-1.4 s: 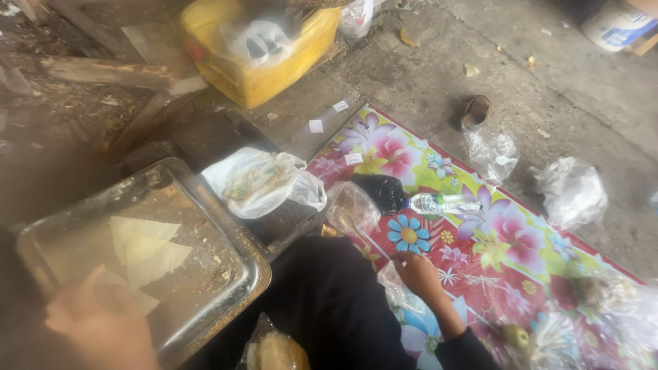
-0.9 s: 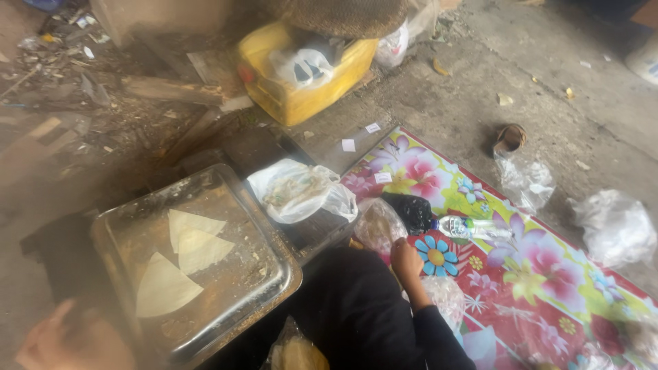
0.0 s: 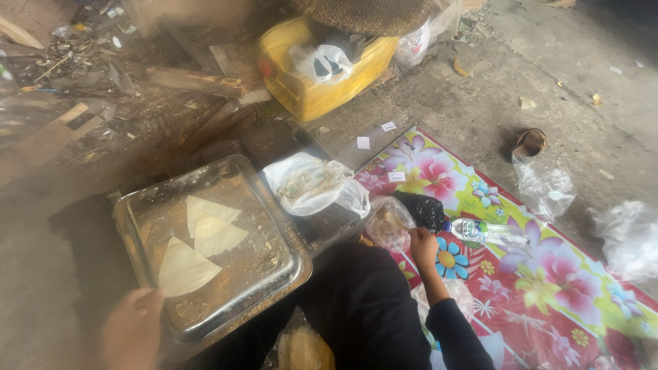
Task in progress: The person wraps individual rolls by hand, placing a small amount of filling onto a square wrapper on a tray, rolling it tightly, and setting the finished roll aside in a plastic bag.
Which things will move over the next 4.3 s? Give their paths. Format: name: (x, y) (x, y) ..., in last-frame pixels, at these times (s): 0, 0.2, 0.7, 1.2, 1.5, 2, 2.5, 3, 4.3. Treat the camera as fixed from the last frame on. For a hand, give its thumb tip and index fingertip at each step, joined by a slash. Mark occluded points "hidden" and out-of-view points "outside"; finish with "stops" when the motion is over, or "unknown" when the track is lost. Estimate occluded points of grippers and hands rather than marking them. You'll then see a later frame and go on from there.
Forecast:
triangular pastry wrapper: (185, 269) (182, 271) (233, 265) (240, 282) (227, 276) (226, 274) (226, 271) (232, 279) (226, 278)
white plastic spoon: (400, 226) (398, 226) (395, 226) (398, 222) (334, 233) (241, 279) (404, 206) hidden (254, 264)
left hand: (159, 294)/(149, 292) (159, 296)/(150, 294) (209, 275)/(210, 273) (216, 292)/(211, 292) (208, 289)/(200, 291) (207, 290)/(203, 286) (213, 281)/(209, 278) (213, 292)/(206, 285) (205, 291)/(199, 281)
right hand: (411, 227)/(411, 228) (391, 220)/(394, 223) (405, 228)/(403, 229) (412, 229)/(408, 228) (361, 234)/(354, 233) (272, 279)/(255, 273) (419, 206)/(423, 214) (391, 213)/(392, 214) (280, 261)/(277, 255)

